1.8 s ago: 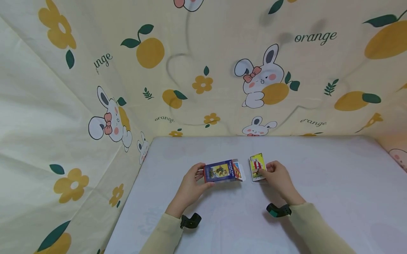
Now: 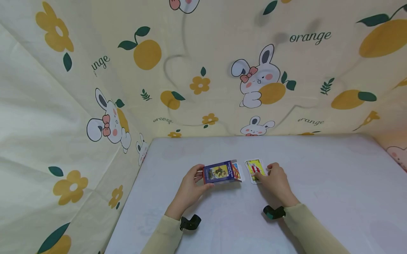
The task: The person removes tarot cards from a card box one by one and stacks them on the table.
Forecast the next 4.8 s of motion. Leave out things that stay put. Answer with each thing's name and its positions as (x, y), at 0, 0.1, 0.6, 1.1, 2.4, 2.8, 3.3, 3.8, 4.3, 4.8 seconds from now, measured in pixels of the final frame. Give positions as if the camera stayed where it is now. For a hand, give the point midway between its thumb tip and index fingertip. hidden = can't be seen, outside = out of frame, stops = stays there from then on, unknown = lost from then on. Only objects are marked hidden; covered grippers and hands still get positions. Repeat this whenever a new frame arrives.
purple tarot card box: hidden (219, 173) (218, 173) (219, 173) (219, 173) (220, 173) (221, 174) (223, 175) (226, 177) (226, 178)
pale tarot card with orange and blue figure: hidden (235, 171) (235, 171) (235, 171) (237, 172) (237, 172) (238, 173) (240, 174) (243, 176) (243, 176)
right hand: (265, 172) (264, 172) (263, 173) (264, 173) (255, 165) (252, 165) (248, 169) (245, 174) (245, 176) (246, 179)

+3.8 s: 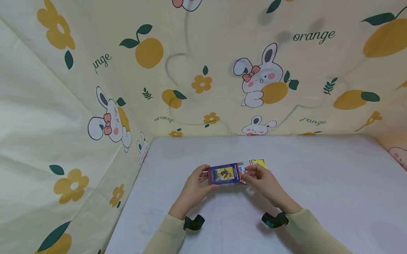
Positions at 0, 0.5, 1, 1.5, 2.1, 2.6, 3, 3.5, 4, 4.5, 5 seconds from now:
pale tarot card with orange and blue figure: (242, 174) (244, 176) (245, 176) (246, 176) (246, 176) (248, 175) (250, 174) (252, 175) (252, 177) (254, 181) (259, 177)
right hand: (247, 173) (247, 176) (247, 178) (250, 176) (250, 173) (255, 170) (259, 167) (260, 170) (261, 174) (261, 178) (267, 175)

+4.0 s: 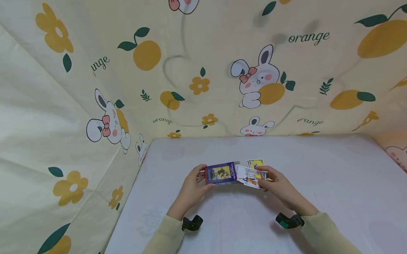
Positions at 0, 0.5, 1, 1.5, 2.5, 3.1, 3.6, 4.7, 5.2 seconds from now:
pale tarot card with orange and blue figure: (250, 177) (253, 181) (256, 177) (263, 170) (258, 169) (261, 167) (262, 164) (262, 169) (260, 164)
right hand: (259, 175) (259, 178) (265, 175) (272, 168) (267, 173) (269, 175) (270, 174) (274, 177) (269, 172)

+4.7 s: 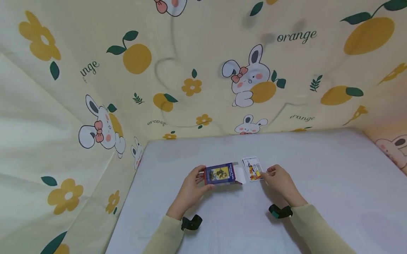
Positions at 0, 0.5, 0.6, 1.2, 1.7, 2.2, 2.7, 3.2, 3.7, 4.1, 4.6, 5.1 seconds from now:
white tarot card with black-cloaked figure: hidden hidden hidden hidden hidden hidden (243, 174) (244, 174) (248, 168) (255, 166) stops
right hand: (268, 174) (263, 169) (261, 169) (252, 173) (248, 179) (246, 181) (245, 180) (248, 176) (260, 168) (266, 161) (264, 160) (266, 163)

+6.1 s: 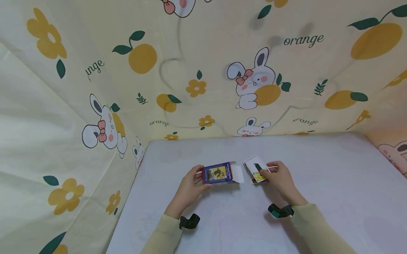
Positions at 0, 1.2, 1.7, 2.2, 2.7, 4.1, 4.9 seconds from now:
right hand: (267, 168) (266, 174) (261, 170) (259, 169) (260, 166) (241, 175) (241, 180)

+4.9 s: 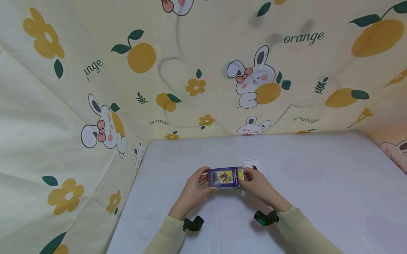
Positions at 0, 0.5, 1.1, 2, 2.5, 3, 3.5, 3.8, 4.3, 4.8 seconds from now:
purple tarot card box: (223, 177) (220, 176) (217, 173) (217, 174) (217, 174) (217, 175) (217, 175) (216, 174) (216, 174) hidden
colorful yellow tarot card with blue strip: (241, 174) (243, 174) (255, 167) (257, 167) (258, 166) (259, 166) (259, 166) (256, 166) (254, 170) hidden
right hand: (241, 179) (247, 172) (263, 164) (265, 161) (266, 161) (267, 162) (269, 165) (266, 163) (264, 169) unknown

